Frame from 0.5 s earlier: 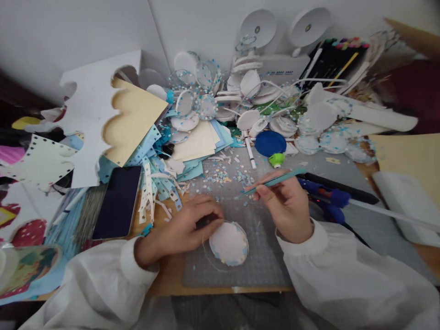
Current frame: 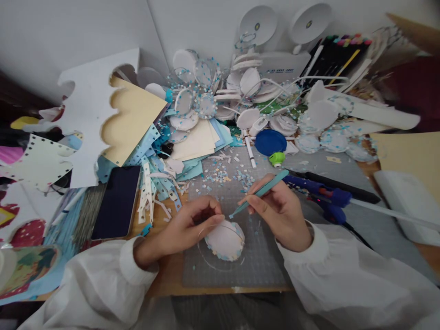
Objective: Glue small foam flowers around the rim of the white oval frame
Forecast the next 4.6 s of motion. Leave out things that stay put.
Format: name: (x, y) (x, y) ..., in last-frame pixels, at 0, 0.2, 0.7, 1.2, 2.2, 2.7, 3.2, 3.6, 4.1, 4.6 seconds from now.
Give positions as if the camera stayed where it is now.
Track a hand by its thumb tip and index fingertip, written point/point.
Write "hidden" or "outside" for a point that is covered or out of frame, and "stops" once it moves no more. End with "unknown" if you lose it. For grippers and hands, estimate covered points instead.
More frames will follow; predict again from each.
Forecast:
teal tweezers: (260, 192) (257, 195) (255, 195) (250, 194) (252, 191) (250, 195) (253, 194) (253, 194) (254, 195) (250, 195)
right hand: (249, 196)/(252, 198) (244, 198)/(250, 200) (241, 200)/(248, 202) (237, 200)/(243, 202) (244, 194)/(248, 195) (239, 197)/(245, 198) (239, 200)/(246, 202) (240, 198)/(247, 200) (240, 199)/(248, 201) (238, 199)/(244, 200)

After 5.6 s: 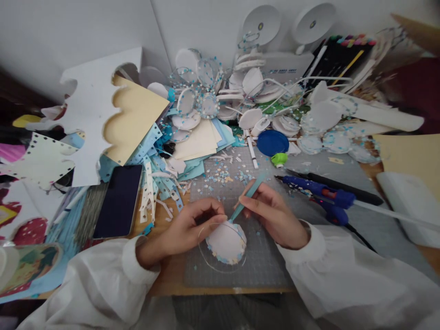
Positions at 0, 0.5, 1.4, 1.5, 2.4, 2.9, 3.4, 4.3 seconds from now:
teal tweezers: (247, 198) (283, 174) (269, 187) (268, 195) (261, 198) (263, 196) (262, 201) (245, 204)
left hand: (227, 218)/(223, 222) (226, 215)/(223, 220) (219, 202)/(223, 199) (220, 202)/(222, 198) (221, 205)/(225, 209) (221, 203)/(220, 211) (224, 207)/(223, 220) (220, 215)/(222, 228)
right hand: (240, 198)/(245, 200) (261, 177)/(271, 174) (247, 186)/(256, 188) (245, 196)/(257, 197) (242, 202)/(254, 199) (247, 199)/(258, 197) (249, 206)/(261, 200) (237, 210)/(248, 204)

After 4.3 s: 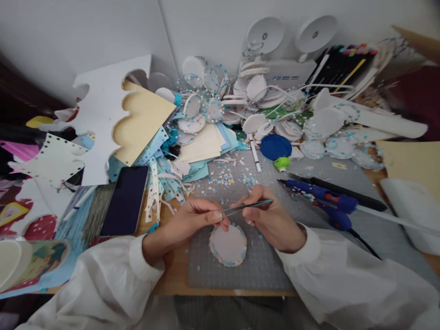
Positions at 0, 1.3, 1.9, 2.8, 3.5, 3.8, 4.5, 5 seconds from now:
teal tweezers: (249, 206) (259, 206) (260, 202) (267, 206) (309, 198) (415, 267) (248, 240) (211, 234)
left hand: (225, 216)/(226, 229) (225, 215)/(226, 228) (224, 214)/(227, 225) (232, 219)/(232, 226) (232, 229)/(240, 229) (236, 234)/(242, 228) (225, 222)/(222, 236) (217, 207)/(213, 220)
right hand: (241, 211)/(252, 206) (254, 205)/(265, 206) (253, 204)/(263, 204) (253, 207)/(266, 207) (287, 196)/(307, 197) (316, 220)/(368, 238) (229, 247)/(222, 257) (281, 243)/(269, 244)

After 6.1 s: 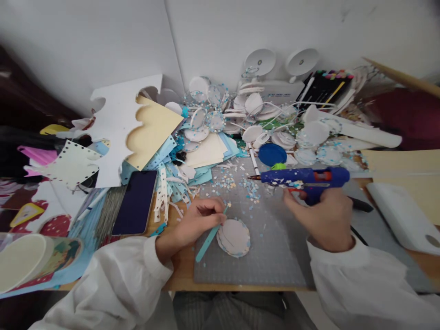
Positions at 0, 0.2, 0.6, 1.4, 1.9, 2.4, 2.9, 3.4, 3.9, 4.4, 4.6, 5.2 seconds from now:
teal tweezers: (210, 237) (208, 239) (210, 239) (210, 241) (210, 241) (210, 242) (210, 242) (210, 242) (211, 242) (222, 235) (221, 231) (271, 204)
blue hot glue gun: (309, 180) (288, 185) (284, 193) (277, 194) (277, 194) (276, 194) (276, 194) (316, 186) (315, 198) stops
left hand: (226, 218)/(218, 225) (227, 219)/(217, 226) (228, 220)/(218, 226) (228, 221)/(219, 228) (228, 221)/(218, 228) (228, 221)/(218, 228) (228, 221)/(218, 229) (226, 221)/(217, 227) (227, 220)/(218, 227) (227, 209)/(223, 221) (222, 204)/(219, 215) (226, 202)/(229, 215)
right hand: (285, 189)/(302, 197) (272, 193)/(286, 205) (268, 199)/(278, 209) (270, 198)/(279, 209) (269, 198)/(279, 210) (269, 198)/(277, 208) (270, 198)/(281, 210) (297, 190)/(310, 193) (314, 209)/(325, 203) (292, 223)/(294, 227) (247, 219)/(235, 219) (251, 200)/(247, 200)

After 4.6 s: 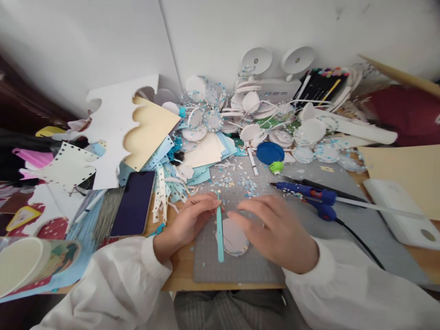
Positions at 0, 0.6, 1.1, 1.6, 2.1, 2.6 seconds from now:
teal tweezers: (220, 230) (268, 202) (258, 188) (251, 194) stops
left hand: (220, 203)/(217, 214) (224, 201)/(228, 214) (227, 213)/(226, 218) (226, 219)/(226, 224) stops
right hand: (246, 218)/(234, 218) (249, 199)/(245, 199) (247, 192)/(250, 193) (242, 197)/(245, 199) stops

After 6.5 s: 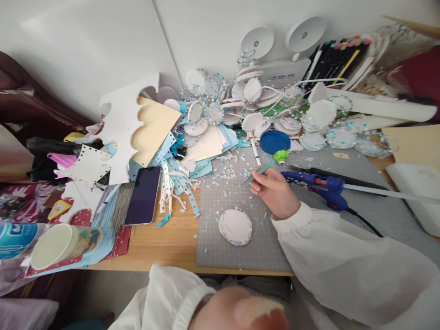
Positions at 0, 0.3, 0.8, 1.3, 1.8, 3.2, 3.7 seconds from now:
teal tweezers: (260, 171) (260, 171) (260, 172) (259, 171) (249, 177) (247, 188) (244, 198)
right hand: (252, 173)/(257, 174) (252, 173)/(257, 174) (253, 173)/(257, 174) (252, 172)/(255, 173) (244, 182)/(247, 179) (247, 185)/(245, 189) (243, 200)/(244, 202)

